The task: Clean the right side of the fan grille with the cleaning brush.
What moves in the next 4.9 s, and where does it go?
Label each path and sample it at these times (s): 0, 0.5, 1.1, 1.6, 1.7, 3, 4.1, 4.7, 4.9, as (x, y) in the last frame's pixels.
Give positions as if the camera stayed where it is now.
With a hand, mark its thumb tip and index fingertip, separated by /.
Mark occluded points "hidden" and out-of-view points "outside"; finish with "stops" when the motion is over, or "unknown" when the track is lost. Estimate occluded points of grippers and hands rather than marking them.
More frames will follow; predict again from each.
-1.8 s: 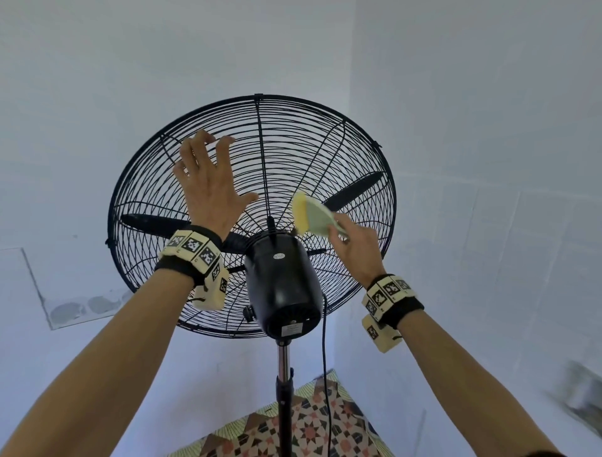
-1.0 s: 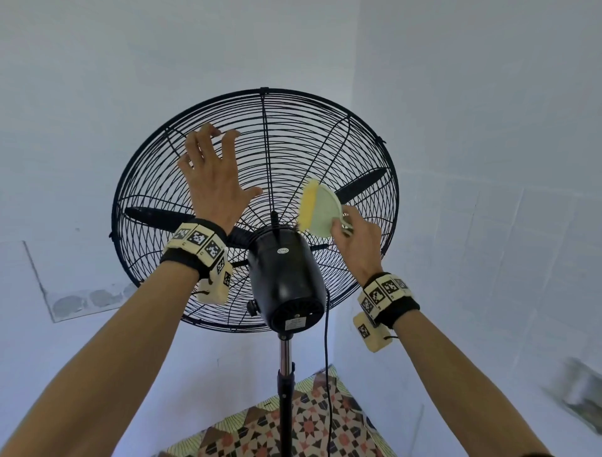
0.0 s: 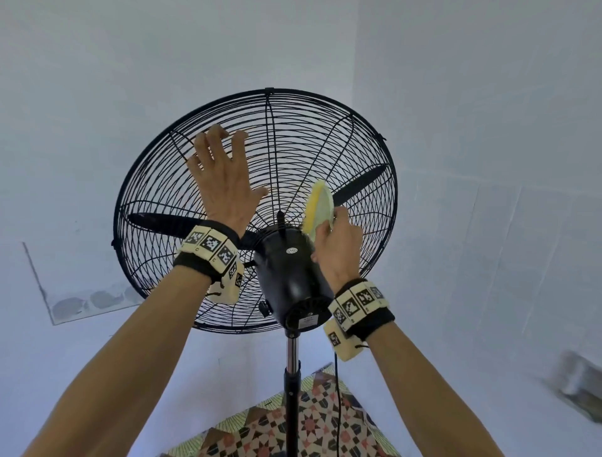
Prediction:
pale green cleaning brush with yellow bristles: (319, 209) (317, 207) (288, 191) (308, 193) (320, 194) (324, 181) (319, 161) (325, 153) (307, 155)
black pedestal fan with wire grille: (268, 225) (265, 226) (256, 226) stops
right hand: (324, 219)/(328, 216) (314, 221)/(320, 215) (295, 204)/(294, 198) (316, 202)/(311, 206) (323, 204)/(320, 206) (319, 192)/(327, 180) (325, 173)/(327, 162) (320, 164)/(326, 153) (315, 161)/(314, 152)

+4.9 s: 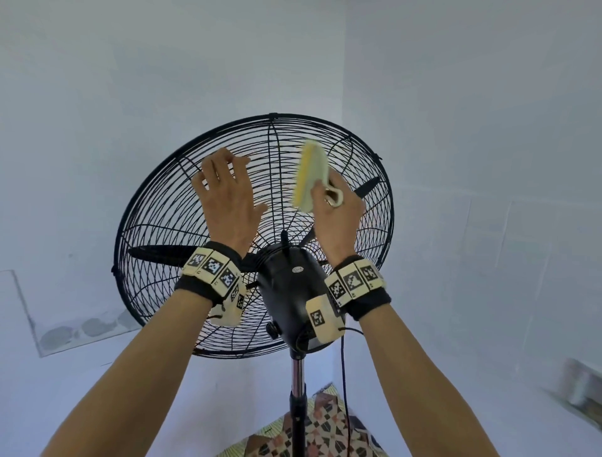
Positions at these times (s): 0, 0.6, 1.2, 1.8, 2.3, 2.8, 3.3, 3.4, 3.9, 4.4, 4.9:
pale green cleaning brush with yellow bristles: (312, 176) (361, 157) (333, 132) (290, 140) (322, 128) (308, 121) (300, 109) (356, 101) (353, 102) (291, 99) (276, 102)
left hand: (265, 209)/(236, 168) (270, 176)/(251, 139) (284, 183)/(263, 125) (283, 178)/(256, 125) (280, 182)/(253, 126) (282, 182)/(254, 126) (283, 182)/(255, 126) (285, 182)/(257, 126) (284, 183)/(256, 125) (271, 184)/(240, 127) (266, 184)/(239, 128)
right hand: (321, 182)/(319, 173) (369, 159)/(365, 157) (331, 137)/(334, 132) (292, 149)/(297, 132) (337, 123)/(339, 117) (321, 112)/(324, 109) (315, 95)/(314, 90) (361, 104)/(367, 99) (354, 110)/(362, 102) (303, 81)/(305, 59) (283, 80)/(292, 62)

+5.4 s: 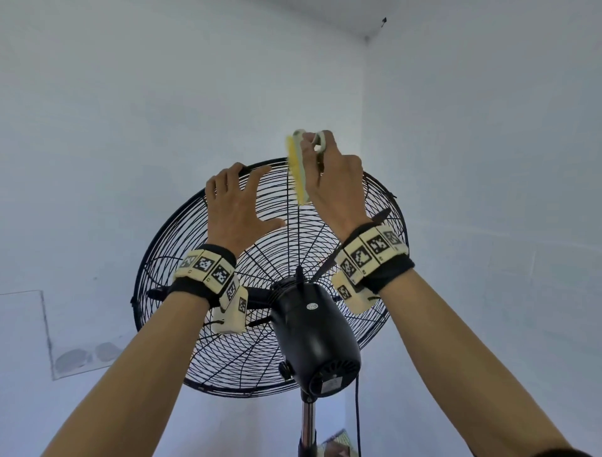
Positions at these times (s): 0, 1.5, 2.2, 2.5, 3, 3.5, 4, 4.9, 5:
pale green cleaning brush with yellow bristles: (300, 164) (305, 221) (304, 256) (302, 289) (301, 291) (299, 285) (309, 271) (307, 264) (304, 270)
right hand: (309, 139)/(310, 140) (318, 221)/(317, 209) (319, 238)/(320, 237) (318, 258)/(320, 267) (320, 255)/(323, 264) (312, 250)/(308, 259) (316, 281)/(322, 261) (318, 278)/(322, 263) (316, 282)/(318, 267)

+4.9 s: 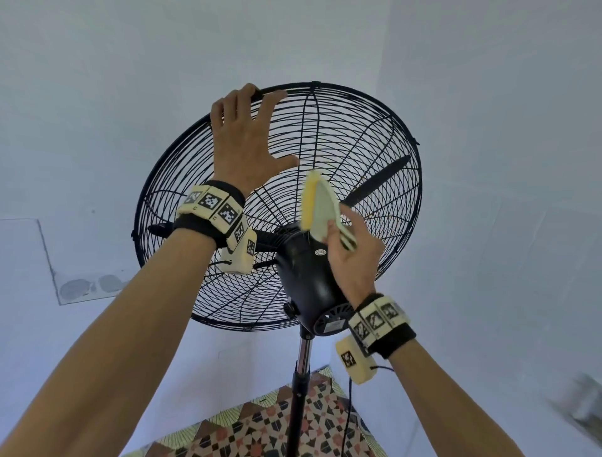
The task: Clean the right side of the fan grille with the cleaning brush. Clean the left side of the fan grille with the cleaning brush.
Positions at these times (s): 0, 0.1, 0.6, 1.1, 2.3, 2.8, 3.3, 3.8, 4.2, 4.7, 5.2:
pale green cleaning brush with yellow bristles: (320, 206) (316, 213) (316, 205) (319, 183) (470, 72) (496, 138) (439, 166) (410, 180) (425, 160) (367, 115) (361, 68)
black pedestal fan with wire grille: (283, 221) (282, 222) (284, 221) (281, 221) (363, 319) (376, 309) (345, 288) (330, 281) (316, 277) (307, 281) (303, 276)
left hand: (299, 156)/(273, 95) (299, 156)/(271, 96) (299, 156)/(273, 96) (295, 159)/(270, 97) (337, 175)/(368, 167) (437, 242)/(420, 198) (335, 222)/(344, 187) (268, 145)/(240, 112) (267, 144)/(236, 111) (282, 152)/(227, 104) (283, 154)/(227, 111)
right hand: (331, 221)/(336, 206) (328, 225)/(331, 211) (329, 218)/(333, 203) (334, 199)/(338, 185) (510, 95)/(491, 110) (538, 132)/(519, 153) (461, 186)/(452, 193) (430, 214)/(430, 218) (442, 174)/(438, 194) (380, 100)/(385, 100) (381, 69)/(388, 48)

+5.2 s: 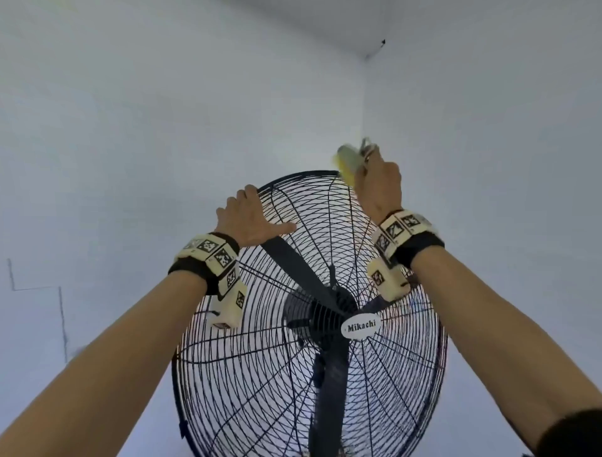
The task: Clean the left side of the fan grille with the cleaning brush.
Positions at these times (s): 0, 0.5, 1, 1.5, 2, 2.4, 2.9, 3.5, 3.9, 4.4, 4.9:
pale green cleaning brush with yellow bristles: (350, 162) (299, 153) (291, 157) (302, 171) (325, 151) (293, 177) (313, 182) (335, 169) (346, 180) (355, 187) (346, 195)
left hand: (296, 225)/(250, 193) (295, 225)/(251, 194) (295, 228)/(252, 190) (293, 228)/(264, 182) (293, 228)/(246, 193) (292, 228)/(249, 197) (293, 240)/(247, 198) (293, 242)/(247, 196) (291, 248)/(244, 194) (296, 248)/(252, 196) (299, 250)/(254, 197)
right hand: (364, 163)/(368, 149) (314, 149)/(309, 141) (304, 153)/(299, 148) (315, 169)/(309, 160) (333, 167)/(328, 140) (311, 175)/(304, 166) (322, 189)/(316, 188) (341, 181)/(331, 177) (355, 182)/(347, 179) (360, 201)/(351, 196) (353, 201)/(349, 196)

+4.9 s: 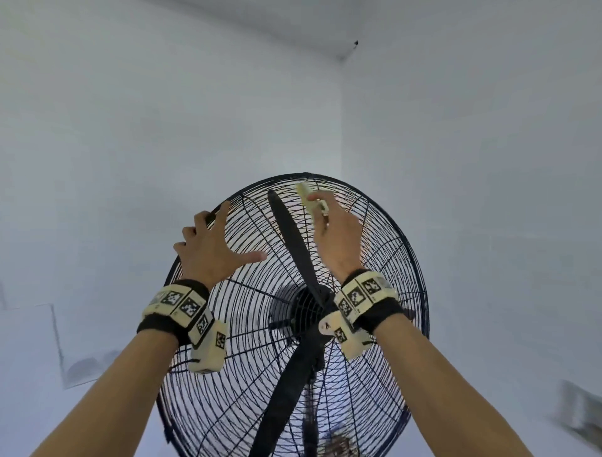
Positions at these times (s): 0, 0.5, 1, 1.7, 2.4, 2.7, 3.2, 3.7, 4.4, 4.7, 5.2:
pale green cleaning brush with yellow bristles: (309, 197) (302, 224) (290, 234) (329, 236) (340, 240) (311, 258) (330, 263) (338, 267) (338, 271) (324, 287) (346, 282)
left hand: (268, 252)/(224, 204) (267, 252)/(222, 203) (267, 252)/(222, 205) (266, 255)/(222, 206) (269, 255)/(223, 205) (264, 255)/(220, 207) (265, 255)/(221, 207) (267, 254)/(223, 206) (259, 281)/(199, 248) stops
right hand: (315, 202)/(312, 198) (313, 217)/(312, 207) (305, 226)/(300, 216) (339, 235)/(340, 223) (355, 240)/(354, 230) (328, 253)/(323, 242) (347, 262)/(343, 249) (352, 270)/(352, 258) (354, 277)/(353, 263) (342, 285)/(339, 272) (363, 284)/(362, 273)

